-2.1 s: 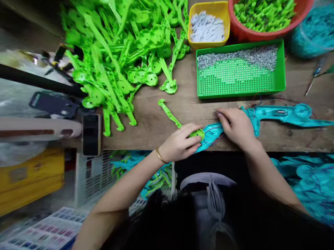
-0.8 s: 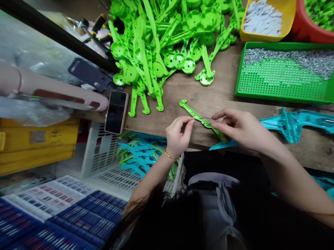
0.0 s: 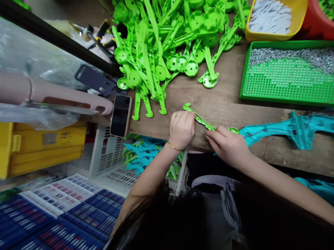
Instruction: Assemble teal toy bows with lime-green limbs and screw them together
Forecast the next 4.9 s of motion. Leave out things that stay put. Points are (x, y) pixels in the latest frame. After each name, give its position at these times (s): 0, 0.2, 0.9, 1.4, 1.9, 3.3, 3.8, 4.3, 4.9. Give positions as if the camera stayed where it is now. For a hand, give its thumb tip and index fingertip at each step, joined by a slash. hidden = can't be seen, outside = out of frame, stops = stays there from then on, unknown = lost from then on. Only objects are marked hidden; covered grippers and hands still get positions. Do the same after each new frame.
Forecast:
lime-green limb base half: (206, 124) (206, 123) (207, 122) (208, 122) (211, 120) (216, 127) (215, 128) stops
left hand: (195, 117)/(196, 115) (194, 116)/(195, 115) (195, 115)/(196, 114) (197, 116)/(198, 115) (200, 121)/(200, 112) (209, 125)/(216, 125) (213, 123)/(212, 125) (212, 124)/(211, 127) (211, 125)/(211, 128)
right hand: (209, 137)/(207, 134) (209, 137)/(206, 133) (209, 137)/(206, 134) (215, 135)/(214, 134) (217, 134)/(216, 132) (220, 128)/(218, 127) (221, 130)/(222, 130) (220, 130)/(220, 131) (216, 130)/(219, 129)

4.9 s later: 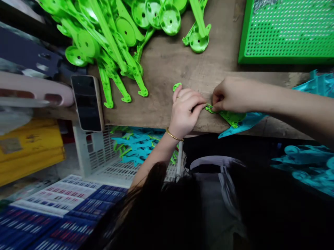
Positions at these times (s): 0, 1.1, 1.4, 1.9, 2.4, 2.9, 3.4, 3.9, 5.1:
left hand: (206, 102)/(206, 106) (207, 104)/(206, 107) (206, 105)/(206, 106) (199, 102)/(195, 100) (202, 110)/(204, 108) (203, 104)/(201, 105) (203, 104)/(203, 105) (203, 103)/(202, 106) (214, 118)/(218, 114)
right hand: (211, 109)/(215, 108) (220, 116)/(217, 115) (217, 113)/(218, 110) (221, 115)/(217, 109) (221, 117)/(216, 112) (220, 118)/(215, 116) (214, 115)/(218, 111) (216, 109)/(218, 111) (235, 116)/(237, 121)

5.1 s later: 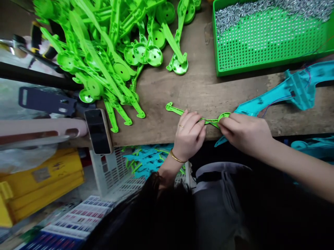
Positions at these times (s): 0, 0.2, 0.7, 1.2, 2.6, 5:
teal toy bow body: (297, 88) (297, 88) (297, 88) (297, 88) (307, 86) (301, 88)
left hand: (205, 127)/(207, 123) (207, 128)/(212, 125) (207, 129)/(212, 125) (213, 130)/(218, 123) (249, 126)/(240, 115) unknown
right hand: (223, 123)/(227, 126) (223, 125)/(225, 128) (225, 118)/(228, 119) (230, 118)/(228, 118) (250, 110)/(247, 112) unknown

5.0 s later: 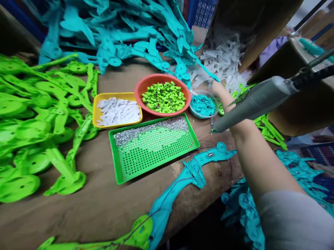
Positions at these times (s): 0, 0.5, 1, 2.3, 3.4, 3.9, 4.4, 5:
lime-green limb base half: (107, 244) (107, 244) (107, 244) outside outside outside outside outside
translucent plastic blade insert: hidden (245, 106) (170, 213) outside outside stops
lime-green limb half: hidden hidden hidden hidden hidden outside (28, 228) (66, 214)

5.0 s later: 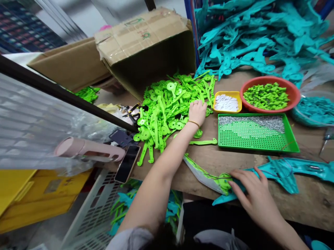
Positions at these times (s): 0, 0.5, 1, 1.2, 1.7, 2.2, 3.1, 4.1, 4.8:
lime-green limb cover half: hidden (183, 125) (202, 171) (203, 171) (204, 172) (203, 172) (197, 169) stops
left hand: (205, 107)/(207, 107) (159, 115)/(158, 114) (182, 154)/(180, 150) (183, 155)/(181, 151) (184, 157)/(182, 152) (198, 165)/(193, 159) (195, 164)/(192, 161) (203, 177)/(198, 164) (198, 176)/(196, 165)
right hand: (230, 184)/(229, 178) (239, 177)/(242, 158) (216, 188)/(213, 175) (218, 188)/(214, 175) (218, 190)/(215, 176) (221, 193)/(217, 179) (207, 182)/(217, 183) (214, 188)/(219, 181) (214, 185)/(220, 181)

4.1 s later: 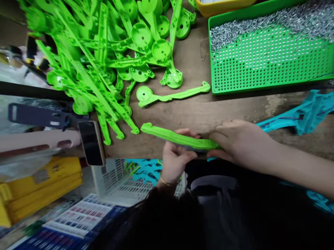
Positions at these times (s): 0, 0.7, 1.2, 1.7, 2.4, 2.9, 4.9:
teal toy bow body: (309, 112) (309, 112) (309, 112) (301, 109) (260, 129) stops
translucent plastic blade insert: (194, 150) (193, 149) (189, 147) (178, 143) (188, 154) (176, 147) (176, 147)
lime-green limb cover half: (183, 140) (184, 143) (181, 139) (180, 138) (188, 151) (183, 138) (183, 138)
left hand: (193, 149)/(184, 130) (186, 149)/(180, 134) (178, 136)/(172, 129) (239, 158)/(231, 165) (137, 118)/(155, 130) (184, 138)/(175, 124) outside
right hand: (209, 153)/(215, 142) (209, 151)/(217, 144) (191, 141)/(202, 138) (196, 126)/(203, 120) (202, 135)/(208, 130) (205, 121)/(207, 116) unknown

